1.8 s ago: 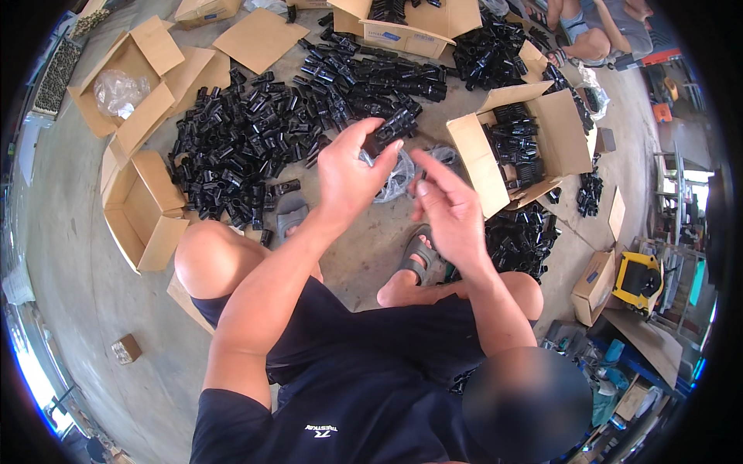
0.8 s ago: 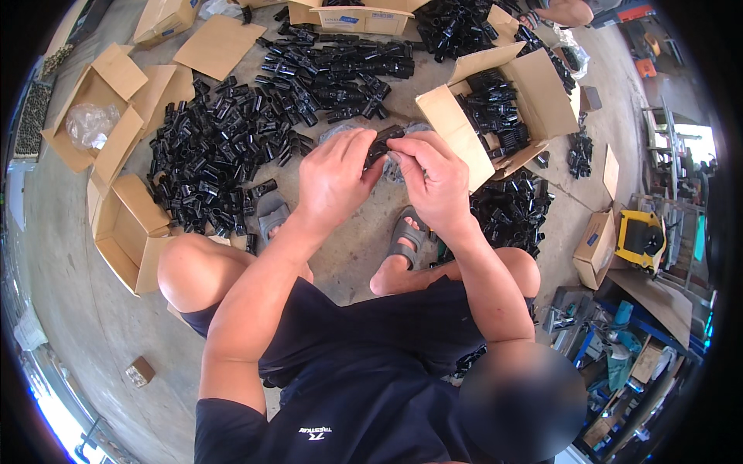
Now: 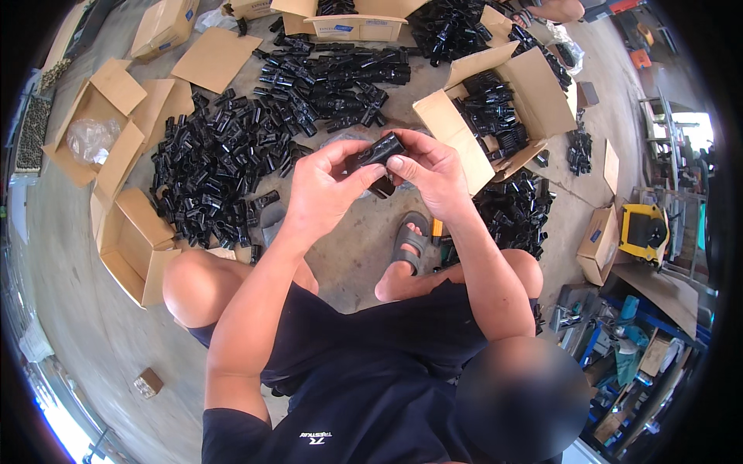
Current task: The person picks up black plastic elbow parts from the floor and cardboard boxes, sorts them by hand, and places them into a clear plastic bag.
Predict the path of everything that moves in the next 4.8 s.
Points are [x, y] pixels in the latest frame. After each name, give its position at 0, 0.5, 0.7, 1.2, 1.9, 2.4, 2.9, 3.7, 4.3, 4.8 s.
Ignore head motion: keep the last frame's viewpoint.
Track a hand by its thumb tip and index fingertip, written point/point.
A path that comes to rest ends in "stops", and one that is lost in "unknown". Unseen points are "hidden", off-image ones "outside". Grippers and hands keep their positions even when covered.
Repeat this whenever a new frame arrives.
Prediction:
black elbow pipe connector: [375, 158] [378, 162] [372, 151] [354, 152] [352, 146] [352, 144] [368, 155] [379, 149] [385, 143] [391, 144]
left hand: [378, 169]/[372, 146] [374, 169]/[372, 150] [362, 152]/[360, 137] [342, 151]/[340, 135] [338, 145]/[335, 135] [338, 139]/[337, 131] [353, 144]/[351, 137] [367, 145]/[362, 134] [379, 147]/[373, 132] [384, 147]/[379, 133]
right hand: [389, 160]/[386, 134] [391, 157]/[386, 139] [409, 131]/[403, 135] [395, 185]/[396, 182] [400, 185]/[401, 179] [411, 136]/[412, 131] [394, 150]/[392, 138] [388, 149]/[386, 146] [394, 148]/[392, 151] [396, 151]/[395, 148]

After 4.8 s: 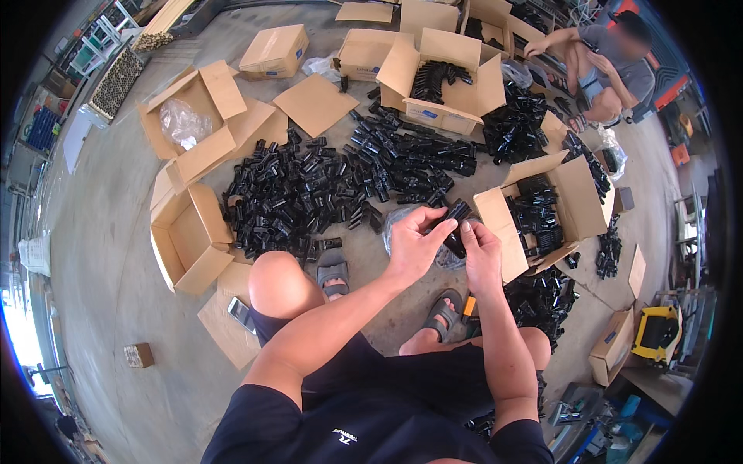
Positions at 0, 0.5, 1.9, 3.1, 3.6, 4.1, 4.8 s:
black elbow pipe connector: [455, 224] [458, 225] [458, 222] [446, 239] [472, 240] stops
left hand: [451, 225]/[449, 213] [453, 225]/[450, 213] [456, 225]/[456, 213] [434, 209]/[435, 212] [460, 257]/[468, 225] [450, 250]/[459, 227] [454, 247]/[458, 229]
right hand: [457, 230]/[456, 228] [464, 226]/[459, 226] [469, 225]/[460, 225] [450, 264]/[450, 229] [471, 252]/[475, 229] [475, 250]/[478, 227] [477, 249]/[473, 235]

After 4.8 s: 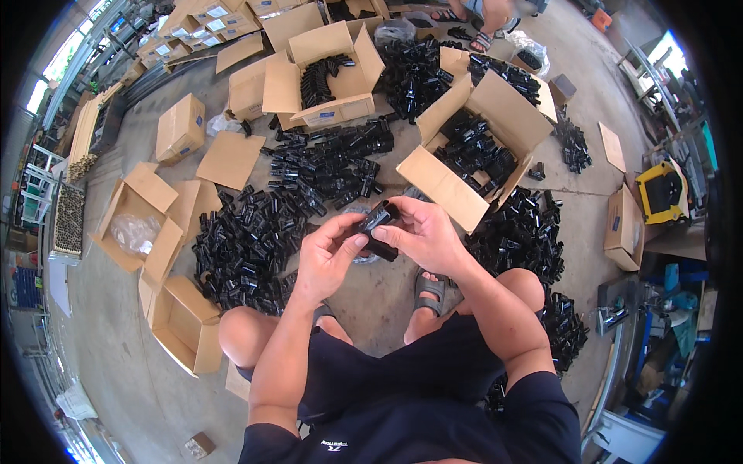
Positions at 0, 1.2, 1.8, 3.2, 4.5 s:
black elbow pipe connector: [376, 226] [351, 212] [319, 214] [365, 225] [366, 221]
left hand: [363, 237]/[363, 218] [340, 214]/[343, 206] [317, 222]/[313, 212] [364, 238]/[355, 218] [367, 236]/[360, 217]
right hand: [379, 230]/[376, 217] [386, 190]/[387, 194] [365, 253]/[362, 248] [379, 229]/[373, 219] [371, 228]/[366, 206]

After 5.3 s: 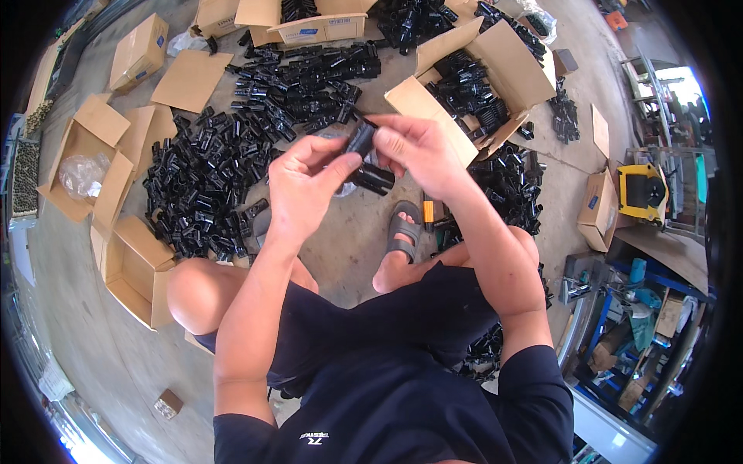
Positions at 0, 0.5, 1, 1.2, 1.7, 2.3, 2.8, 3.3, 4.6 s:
black elbow pipe connector: [365, 155] [294, 117] [275, 126] [288, 125] [297, 127] [319, 114] [348, 110] [334, 125] [336, 127]
left hand: [354, 160]/[350, 143] [270, 119]/[268, 114] [250, 130]/[250, 127] [260, 130]/[261, 125] [274, 128]/[276, 124] [292, 118]/[294, 112] [322, 110]/[323, 104] [312, 124]/[309, 120] [328, 131]/[322, 121]
right hand: [375, 135]/[365, 130] [374, 171]/[377, 168] [384, 153]/[387, 155] [391, 171]/[394, 171] [386, 168]/[390, 164] [390, 125]/[392, 125] [404, 89]/[397, 81] [352, 115]/[352, 109] [347, 128]/[350, 129]

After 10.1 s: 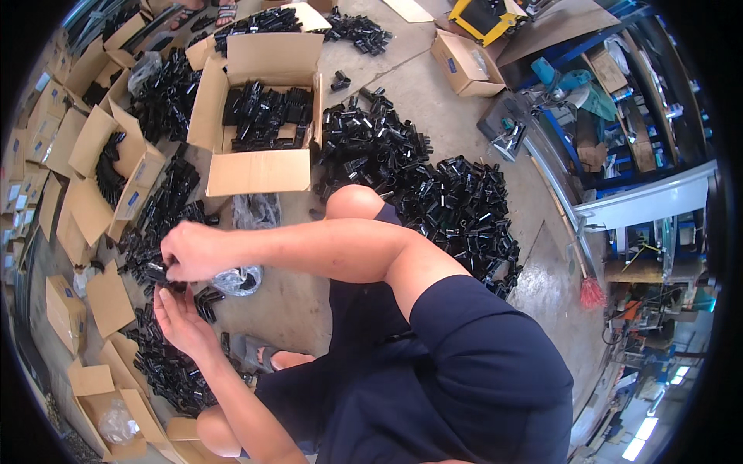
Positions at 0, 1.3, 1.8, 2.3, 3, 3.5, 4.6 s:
left hand: [163, 294]/[162, 285] [323, 248]/[317, 227] [303, 240]/[312, 225] [310, 230]/[316, 222] [323, 239]/[320, 221] [317, 237]/[320, 226] [322, 228]/[327, 220]
right hand: [178, 276]/[177, 264] [192, 280]/[187, 262] [217, 314]/[207, 292] [221, 320]/[210, 301] [223, 320]/[211, 299] [226, 320]/[210, 303] [221, 316]/[209, 296]

